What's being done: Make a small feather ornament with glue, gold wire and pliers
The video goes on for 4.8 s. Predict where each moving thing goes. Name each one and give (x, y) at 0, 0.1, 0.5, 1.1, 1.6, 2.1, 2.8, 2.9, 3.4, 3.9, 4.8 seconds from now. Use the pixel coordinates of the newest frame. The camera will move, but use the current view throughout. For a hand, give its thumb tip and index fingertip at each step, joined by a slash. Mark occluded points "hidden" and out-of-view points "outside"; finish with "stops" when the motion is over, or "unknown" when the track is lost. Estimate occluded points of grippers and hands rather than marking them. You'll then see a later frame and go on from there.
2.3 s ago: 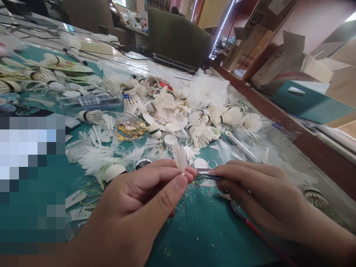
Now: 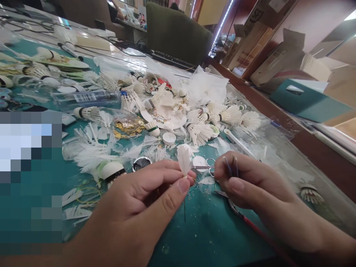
white feather ornament on wire stem: (184, 159) (187, 163) (194, 172) (195, 175) (196, 175) (197, 177) (199, 181) (199, 181) (200, 181) (194, 173) (189, 166)
blue curved tweezers: (232, 172) (228, 176) (223, 182) (228, 182) (232, 184) (237, 190) (238, 189) (238, 190) (238, 185) (221, 184) (214, 185)
left hand: (210, 160)/(204, 167) (213, 164)/(209, 171) (197, 190)/(212, 218) (199, 193)/(215, 219) (196, 195)/(214, 218) (195, 195)/(211, 223) (190, 198)/(203, 228) (188, 197)/(200, 227) (194, 198)/(199, 235) (192, 191)/(214, 210) (193, 186)/(211, 204)
right hand: (217, 178)/(214, 186) (209, 184)/(211, 198) (199, 191)/(209, 208) (193, 201)/(203, 203) (189, 196)/(203, 204) (190, 194)/(201, 204) (196, 195)/(216, 210) (194, 195)/(215, 208) (199, 186)/(215, 203) (210, 189)/(203, 197) (221, 193)/(209, 194)

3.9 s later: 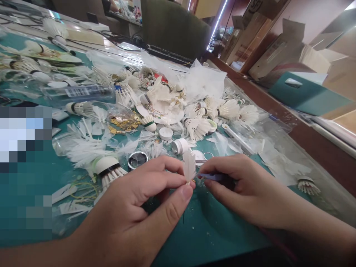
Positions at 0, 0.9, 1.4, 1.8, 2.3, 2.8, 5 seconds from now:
white feather ornament on wire stem: (189, 165) (184, 159) (184, 161) (183, 158) (182, 158) (183, 160) (188, 167)
blue curved tweezers: (217, 177) (209, 178) (210, 176) (209, 177) (213, 172) (214, 171) (229, 171)
small gold decoration: hidden (189, 177) (189, 176) (188, 175) (189, 175) (190, 176) (208, 176)
left hand: (187, 184)/(209, 201) (188, 179)/(207, 196) (189, 177)/(207, 198) (188, 176)/(195, 200) (189, 177)/(192, 202) (184, 177)/(182, 211) (190, 185)/(181, 220)
right hand: (207, 182)/(200, 190) (217, 185)/(204, 187) (217, 178)/(213, 192) (213, 181)/(209, 191) (219, 177)/(215, 192) (216, 174)/(205, 177) (232, 167)/(221, 174)

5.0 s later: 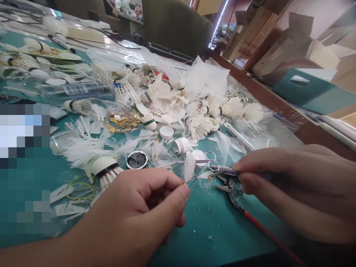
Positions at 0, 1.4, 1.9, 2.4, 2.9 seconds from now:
blue curved tweezers: (234, 173) (214, 179) (213, 178) (211, 178) (230, 162)
small gold decoration: (211, 177) (192, 176) stops
left hand: (192, 187)/(181, 225) (195, 191)/(183, 226) (195, 190)/(182, 228) (190, 190)/(172, 228) (187, 188)/(176, 225)
right hand: (237, 169)/(225, 176) (229, 185)/(213, 182) (228, 185)/(211, 182) (231, 188)/(211, 184) (227, 176)/(223, 164)

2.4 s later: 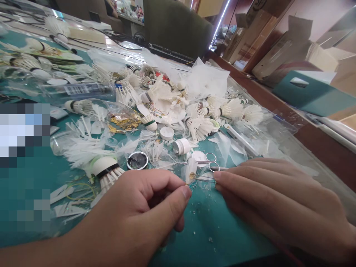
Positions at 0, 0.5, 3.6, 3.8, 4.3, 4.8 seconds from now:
white feather ornament on wire stem: (191, 171) (190, 170) (197, 178) (197, 176) (201, 189) (198, 203)
blue curved tweezers: (212, 179) (231, 164) (218, 201) (218, 201) (218, 201) hidden
small gold decoration: (192, 176) (191, 175) (196, 184) (196, 181) hidden hidden
left hand: (190, 191)/(173, 229) (188, 189)/(176, 226) (194, 196)/(182, 226) (192, 193)/(173, 228) (191, 195)/(181, 217) (173, 205)/(171, 222)
right hand: (232, 190)/(212, 185) (227, 177)/(224, 165) (229, 197)/(247, 161) unknown

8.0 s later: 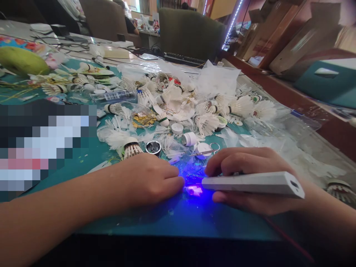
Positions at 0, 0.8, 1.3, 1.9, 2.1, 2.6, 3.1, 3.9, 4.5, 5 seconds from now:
white feather ornament on wire stem: (194, 191) (194, 192) (194, 192) (193, 191) (193, 191) (197, 188) (198, 186) (198, 182) stops
white handheld UV lamp: (253, 183) (250, 184) (255, 188) (261, 184) (262, 184) (283, 180) (281, 180) (283, 188) stops
left hand: (172, 177)/(161, 192) (172, 179)/(167, 191) (173, 178)/(163, 193) (176, 179)/(161, 194) (178, 178)/(161, 194) (176, 177)/(170, 191) (177, 179)/(170, 191) (176, 176)/(174, 186) (178, 179)/(176, 184) (180, 180)/(173, 187)
right hand: (211, 201)/(224, 188) (211, 202)/(223, 189) (212, 207)/(224, 194) (213, 202)/(230, 190) (213, 203)/(230, 192) (216, 199)/(241, 188) (216, 196)/(235, 185) (222, 189)/(224, 179) (220, 188)/(227, 178) (217, 192)/(226, 181)

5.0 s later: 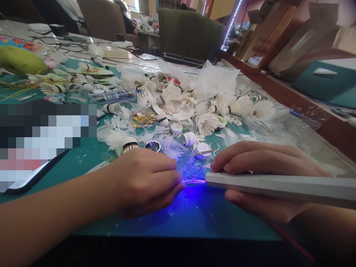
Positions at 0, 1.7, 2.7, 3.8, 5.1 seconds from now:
white feather ornament on wire stem: (195, 182) (196, 167) (192, 168) (190, 168) (192, 165)
white handheld UV lamp: (284, 186) (292, 182) (290, 182) (294, 183) (292, 184)
left hand: (179, 180)/(172, 187) (173, 167)/(176, 182) (174, 169)/(172, 184) (170, 168)/(174, 184) (173, 166)/(180, 172)
right hand: (217, 192)/(225, 180) (233, 196)/(243, 173) (230, 187)/(241, 173) stops

